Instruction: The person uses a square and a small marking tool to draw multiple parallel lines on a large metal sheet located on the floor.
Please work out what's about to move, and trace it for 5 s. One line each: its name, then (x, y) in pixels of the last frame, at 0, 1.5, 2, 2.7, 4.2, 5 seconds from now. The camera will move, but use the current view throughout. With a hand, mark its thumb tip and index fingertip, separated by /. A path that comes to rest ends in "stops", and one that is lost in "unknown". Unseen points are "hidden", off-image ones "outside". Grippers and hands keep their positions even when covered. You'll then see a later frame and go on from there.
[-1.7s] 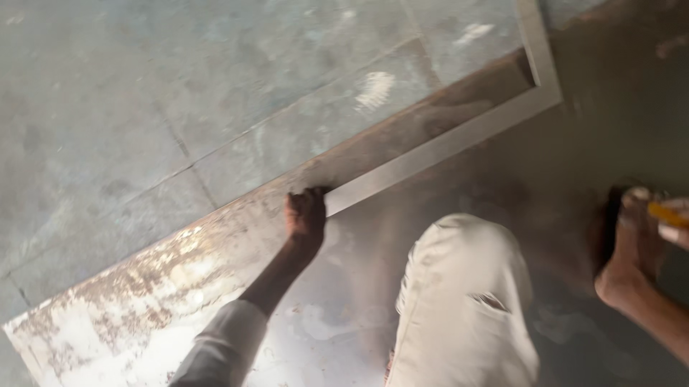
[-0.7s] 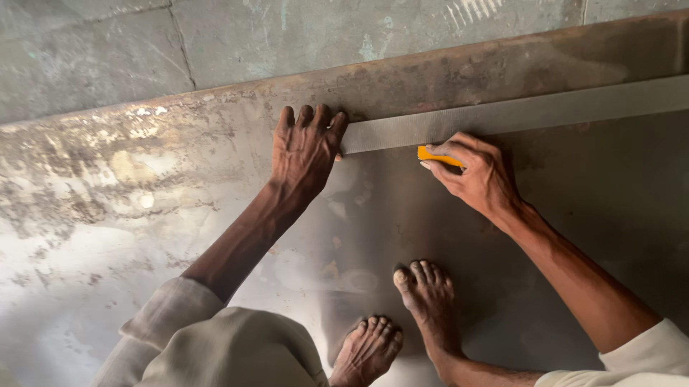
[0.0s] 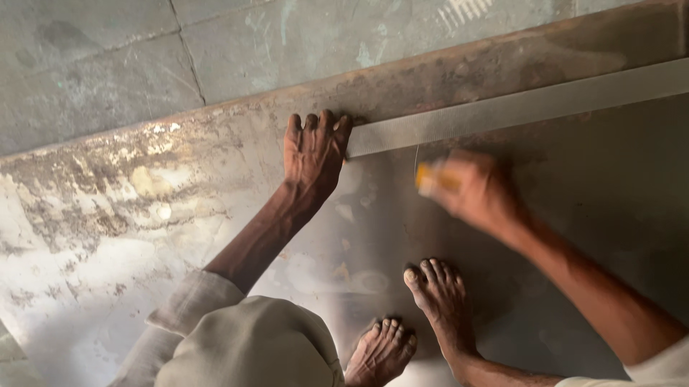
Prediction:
L-shaped steel square: (544, 103) (543, 103) (527, 107) (529, 100) (502, 81) (550, 96)
small yellow marking tool: (439, 178) (441, 153) (438, 152) (429, 153) (408, 207) (687, 63)
left hand: (335, 149)/(343, 115) (339, 154)/(348, 117) (336, 150)/(346, 115) (335, 154)/(342, 114) (310, 134)/(322, 101) (346, 152)/(347, 131)
right hand: (423, 192)/(426, 175) (438, 164)/(440, 148) (432, 169)/(438, 158) (419, 162)/(421, 147) (403, 219)/(404, 203) (645, 84)/(676, 64)

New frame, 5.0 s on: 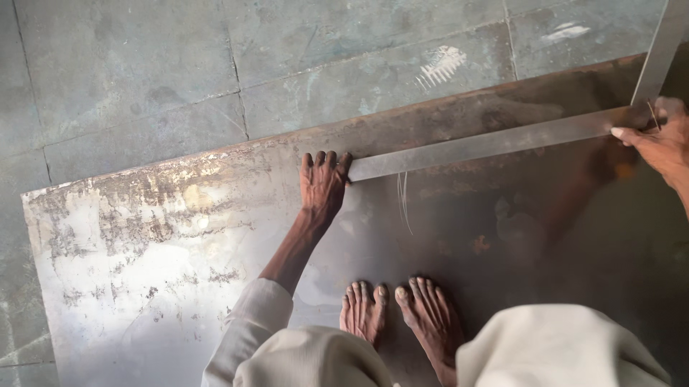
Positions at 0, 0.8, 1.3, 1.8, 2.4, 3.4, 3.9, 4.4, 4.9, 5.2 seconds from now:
L-shaped steel square: (517, 139) (357, 167) (358, 164) (358, 164) (363, 161) stops
small yellow marking tool: (653, 115) (464, 137) (462, 137) (467, 141) (489, 158) (426, 218) (438, 177) (434, 214) (438, 175) (427, 248)
left hand: (345, 176)/(346, 159) (324, 183)/(331, 157) (325, 182)/(332, 156) (327, 182)/(333, 153) stops
right hand: (618, 133)/(646, 116) (449, 159)/(465, 151) (445, 157)/(460, 147) (447, 160)/(463, 150) (474, 161)/(478, 145) (425, 211)/(430, 201) (430, 183)/(428, 168) (427, 224)/(427, 212) (430, 182)/(428, 168) (415, 250)/(417, 241)

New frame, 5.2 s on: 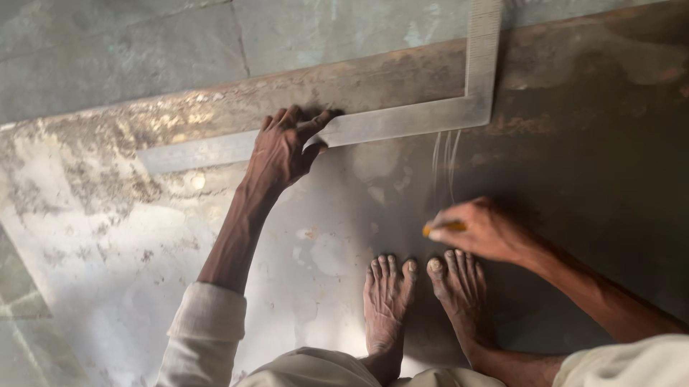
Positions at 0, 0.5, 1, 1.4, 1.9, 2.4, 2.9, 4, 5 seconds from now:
L-shaped steel square: (368, 127) (375, 126) (374, 123) (381, 122) (376, 119) (377, 123) (378, 121) (385, 118) (321, 149)
small yellow marking tool: (447, 227) (454, 146) (448, 141) (463, 165) (452, 138) (459, 141) (454, 140) (494, 115) (594, 87)
left hand: (326, 148)/(333, 111) (331, 148)/(339, 111) (331, 145)/(339, 109) (334, 146)/(344, 108) (332, 143)/(340, 106) (333, 144)/(341, 109) (332, 143)/(339, 108) (334, 145)/(341, 108) (273, 180)/(267, 146)
right hand: (434, 231)/(433, 217) (446, 156)/(444, 136) (439, 151)/(442, 136) (451, 185)/(452, 165) (446, 150)/(445, 134) (449, 152)/(445, 132) (444, 162)/(443, 147) (483, 135)/(489, 112) (557, 68)/(559, 69)

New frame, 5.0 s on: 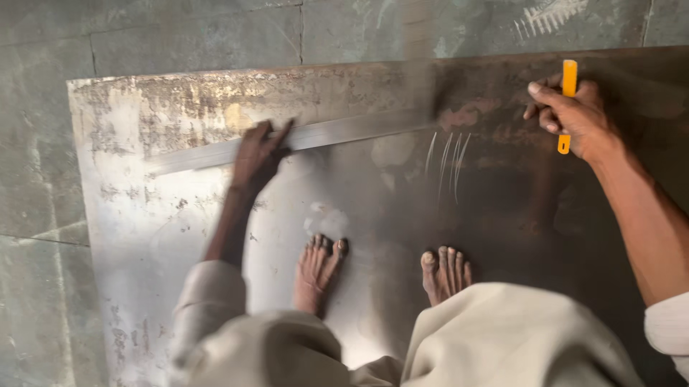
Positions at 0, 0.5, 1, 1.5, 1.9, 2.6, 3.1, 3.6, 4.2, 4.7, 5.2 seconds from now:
L-shaped steel square: (336, 131) (310, 149) (340, 113) (338, 117) (328, 96) stops
small yellow marking tool: (567, 105) (604, 91) (382, 250) (342, 226) (467, 92) (432, 73) (424, 82) (433, 86) (427, 84) (414, 89) (432, 80)
left hand: (294, 149)/(294, 119) (264, 174)/(266, 147) (296, 134)/(316, 95) (300, 138)/(321, 101) (293, 115)/(308, 79) (291, 113)/(304, 84) (277, 107)/(277, 74) (231, 104)/(244, 83) (223, 115)/(237, 96) (216, 115)/(228, 96) (205, 109)/(216, 89)
right hand: (535, 86)/(540, 89) (567, 91)/(572, 93) (375, 259)/(381, 237) (338, 240)/(346, 226) (451, 103)/(463, 98) (414, 90)/(429, 79) (418, 97)/(438, 77) (426, 91)/(440, 86) (424, 92)/(435, 87) (429, 84)/(426, 79) (429, 98)/(447, 68)

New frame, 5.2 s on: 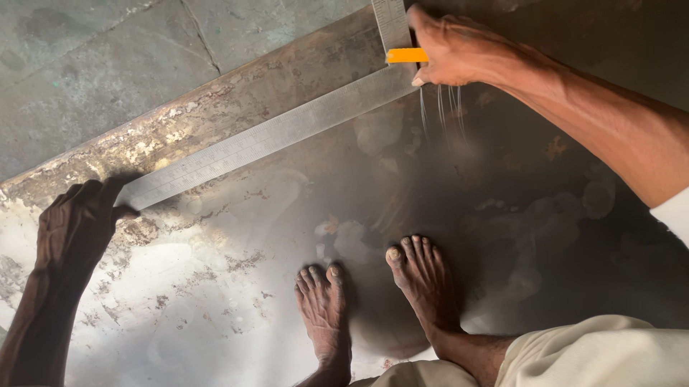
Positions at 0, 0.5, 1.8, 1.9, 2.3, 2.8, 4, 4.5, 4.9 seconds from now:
L-shaped steel square: (293, 125) (284, 123) (302, 129) (302, 128) (298, 124) (318, 108) (383, 94) (390, 88) (389, 86)
small yellow marking tool: (413, 55) (405, 49) (428, 55) (431, 56) (415, 61) (452, 38) (282, 114) (265, 88) (258, 92)
left hand: (132, 209)/(132, 177) (120, 220)/(116, 187) (128, 221)/(128, 189) (126, 221)/(127, 189) (123, 218)/(122, 185) (137, 198)/(138, 169) (163, 194)/(164, 170) (164, 191)/(161, 172) (163, 194)/(159, 168)
right hand: (419, 79)/(428, 32) (415, 74)/(424, 31) (432, 80)/(448, 52) (431, 79)/(443, 58) (425, 53)/(425, 52) (462, 53)/(459, 33) (278, 141)/(277, 115) (279, 129)/(282, 120) (270, 130)/(280, 124)

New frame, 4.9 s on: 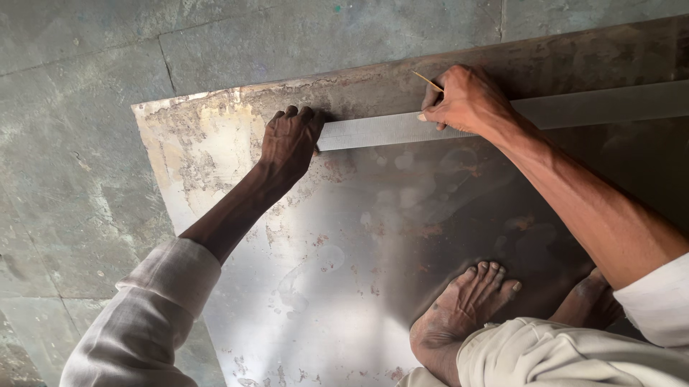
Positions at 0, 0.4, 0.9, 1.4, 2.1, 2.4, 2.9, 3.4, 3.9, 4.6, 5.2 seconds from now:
L-shaped steel square: (549, 112) (536, 109) (526, 118) (525, 125) (557, 117) (545, 121) (548, 123) (545, 123) (552, 124) (531, 118) (530, 120)
small yellow marking tool: (431, 83) (423, 86) (438, 168) (416, 159) (434, 153) (427, 156) (431, 169) (425, 155) (424, 158) (412, 227) (420, 155)
left hand: (311, 140)/(319, 118) (311, 142)/(318, 120) (306, 144)/(323, 120) (309, 147)/(321, 121) (320, 142)/(330, 120) (319, 144)/(331, 117) (321, 138)/(333, 117) (324, 144)/(334, 117) (327, 144)/(338, 117) (323, 140)/(334, 109) (323, 143)/(335, 111)
right hand: (424, 117)/(434, 115) (424, 117)/(429, 115) (431, 182)/(424, 144) (412, 170)/(408, 152) (428, 165)/(425, 146) (424, 167)/(420, 151) (421, 190)/(420, 176) (422, 167)/(427, 160) (418, 169)/(418, 152) (407, 217)/(409, 205) (416, 167)/(414, 149)

